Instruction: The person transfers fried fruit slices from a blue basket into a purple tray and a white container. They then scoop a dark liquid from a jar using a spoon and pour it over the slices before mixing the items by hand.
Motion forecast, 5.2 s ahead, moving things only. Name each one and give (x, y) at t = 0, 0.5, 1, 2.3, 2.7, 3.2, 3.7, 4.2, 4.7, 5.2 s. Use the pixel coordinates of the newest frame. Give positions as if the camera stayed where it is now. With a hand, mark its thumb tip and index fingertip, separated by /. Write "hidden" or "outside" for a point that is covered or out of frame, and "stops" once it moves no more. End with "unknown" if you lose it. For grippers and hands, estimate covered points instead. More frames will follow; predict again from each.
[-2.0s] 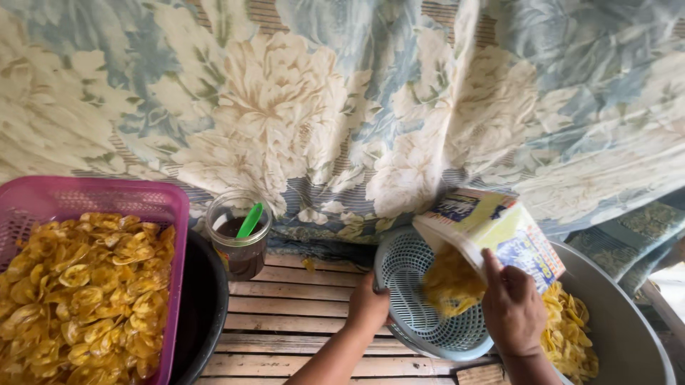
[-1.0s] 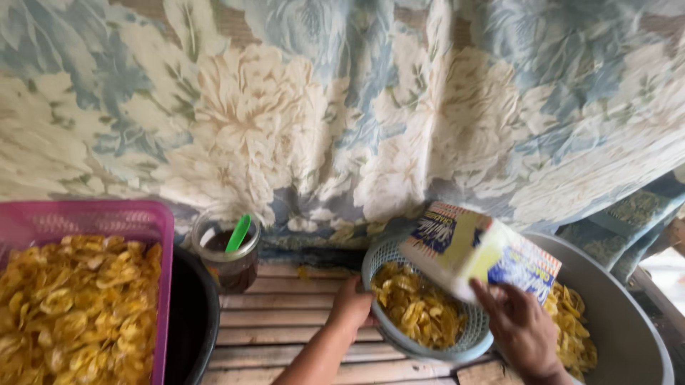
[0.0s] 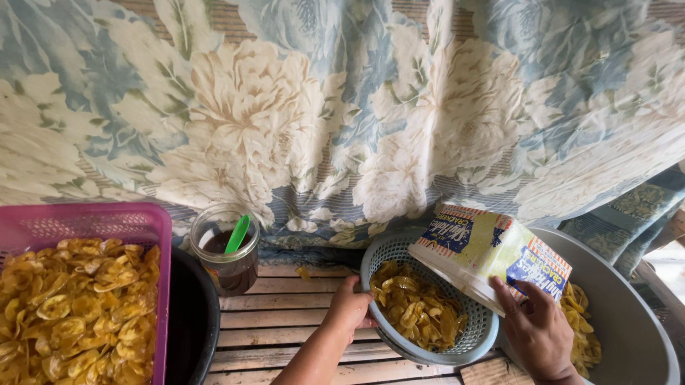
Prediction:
white plastic cracker tub with printed label: (489, 258) (487, 252) (483, 239) (311, 288) (301, 286) (310, 284) stops
handful of yellow banana chips: hidden hidden hidden hidden hidden hidden (523, 314) (559, 312) (465, 241) (299, 298)
left hand: (371, 292)/(365, 279) (370, 292)/(362, 278) (326, 243)/(322, 234) (253, 318)/(243, 291) (247, 309)/(241, 276) (247, 311)/(239, 286) (254, 311)/(244, 289) (258, 308)/(248, 286) (265, 303)/(256, 280) (265, 302)/(256, 278)
right hand: (512, 311)/(495, 282) (516, 302)/(499, 277) (519, 280)/(550, 236) (498, 298)/(508, 274) (485, 315)/(490, 280) (496, 306)/(493, 280) (518, 322)/(507, 299) (570, 302)/(566, 284) (475, 243)/(468, 213) (320, 284)/(317, 258)

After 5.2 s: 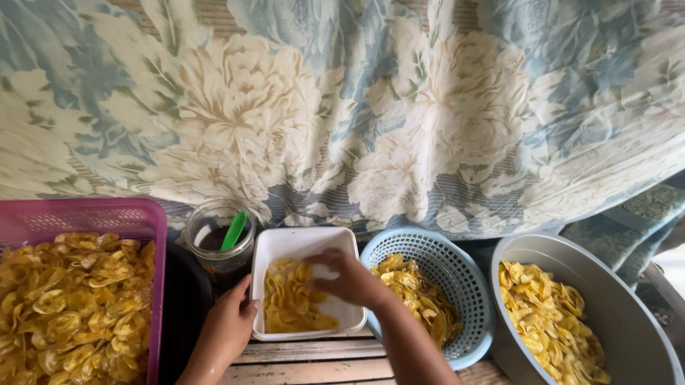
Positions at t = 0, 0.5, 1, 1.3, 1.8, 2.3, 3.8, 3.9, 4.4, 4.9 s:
handful of yellow banana chips: hidden hidden hidden hidden hidden (533, 322) (591, 327) (590, 323) (578, 312) (555, 282)
left hand: (257, 302)/(248, 278) (252, 305)/(240, 281) (251, 306)/(238, 282) (250, 308)/(239, 282) (249, 302)/(239, 279) (248, 305)/(238, 280) (248, 308)/(238, 285) (248, 308)/(238, 285) (247, 309)/(236, 286) (250, 305)/(240, 280)
right hand: (313, 285)/(310, 258) (534, 319)/(557, 324) (502, 303)/(520, 307) (499, 316)/(515, 309) (496, 324)/(508, 307) (535, 310)/(525, 300) (605, 310)/(591, 296) (603, 307)/(588, 294) (589, 296)/(575, 283) (567, 275)/(545, 254)

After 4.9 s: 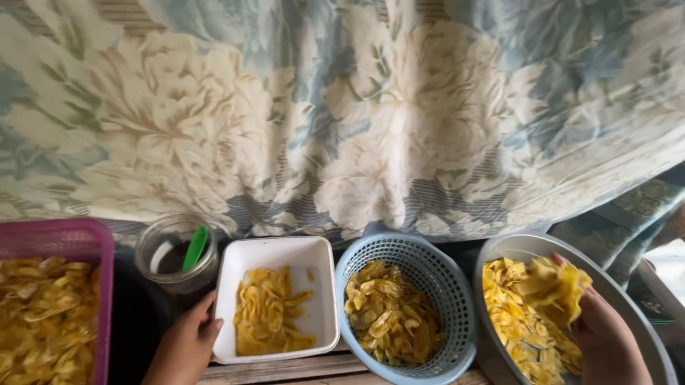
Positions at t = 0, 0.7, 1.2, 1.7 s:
handful of yellow banana chips: (557, 289) (267, 326) stops
green plastic spoon: (196, 248) (196, 248) (196, 248) (192, 263)
left hand: (223, 320)/(213, 293) (228, 336)/(215, 302) (138, 251)/(129, 239) (146, 254)/(147, 246)
right hand: (570, 283)/(547, 256) (278, 265)/(285, 250) (200, 259)/(195, 240) (210, 244)/(210, 241)

